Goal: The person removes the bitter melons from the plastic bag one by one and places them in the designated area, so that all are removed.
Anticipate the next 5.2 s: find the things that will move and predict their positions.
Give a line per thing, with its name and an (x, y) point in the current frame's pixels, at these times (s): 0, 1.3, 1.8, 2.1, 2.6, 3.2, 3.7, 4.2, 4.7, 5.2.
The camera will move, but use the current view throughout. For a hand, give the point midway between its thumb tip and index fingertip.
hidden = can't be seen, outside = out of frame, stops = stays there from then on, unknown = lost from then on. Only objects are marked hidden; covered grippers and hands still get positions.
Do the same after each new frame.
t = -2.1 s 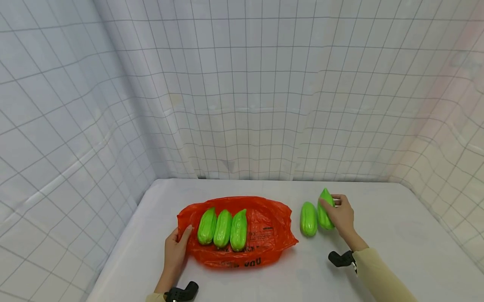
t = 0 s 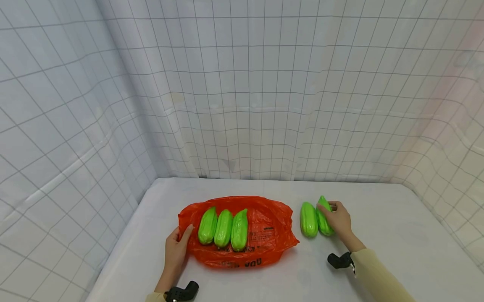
right hand: (317, 204) (316, 206) (316, 204) (318, 203) (321, 199) (330, 193) (329, 190) (316, 189) (295, 192) (276, 197)

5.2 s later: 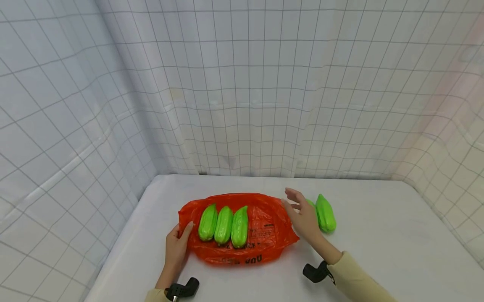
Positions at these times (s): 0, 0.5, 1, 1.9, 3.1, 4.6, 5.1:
right hand: (276, 194) (261, 201) (251, 206) (236, 219) (233, 222) (235, 218) (237, 212)

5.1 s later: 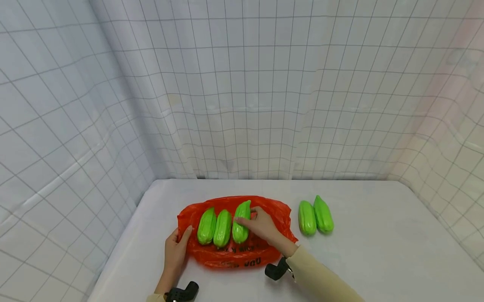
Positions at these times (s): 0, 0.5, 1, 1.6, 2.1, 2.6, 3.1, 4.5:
green bitter melon: (241, 222) (243, 218) (247, 213) (252, 207) (260, 204) (271, 200) (281, 198) (311, 197)
right hand: (236, 215) (237, 210) (240, 205) (246, 198) (253, 195) (264, 191) (275, 188) (307, 189)

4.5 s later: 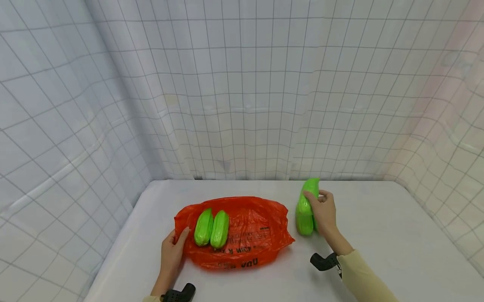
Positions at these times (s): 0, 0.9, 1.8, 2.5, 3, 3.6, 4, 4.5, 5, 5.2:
green bitter melon: (308, 197) (319, 198) (331, 199) (335, 205) (335, 209) (335, 212) stops
right hand: (303, 190) (315, 191) (327, 193) (330, 200) (329, 204) (329, 207) stops

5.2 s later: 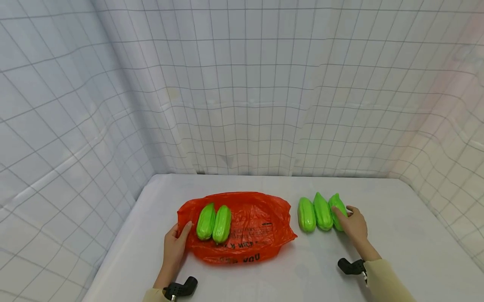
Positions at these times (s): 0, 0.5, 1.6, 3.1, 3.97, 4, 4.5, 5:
right hand: (334, 207) (340, 203) (326, 190) (270, 190) (248, 196) (247, 196) (239, 197) (232, 201)

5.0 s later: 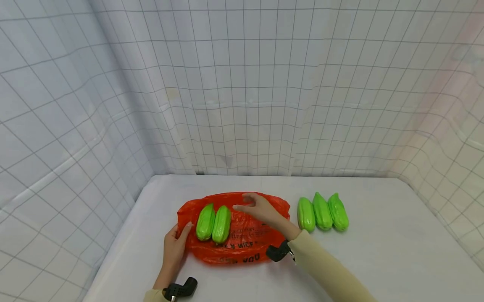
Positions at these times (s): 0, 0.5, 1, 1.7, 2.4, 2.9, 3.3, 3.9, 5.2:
green bitter melon: (222, 225) (222, 225) (222, 225) (222, 225) (221, 225) (222, 225) (222, 224) (223, 222) (228, 214)
right hand: (231, 201) (224, 206) (221, 209) (218, 211) (217, 213) (216, 216) (217, 215) (219, 212) (224, 202)

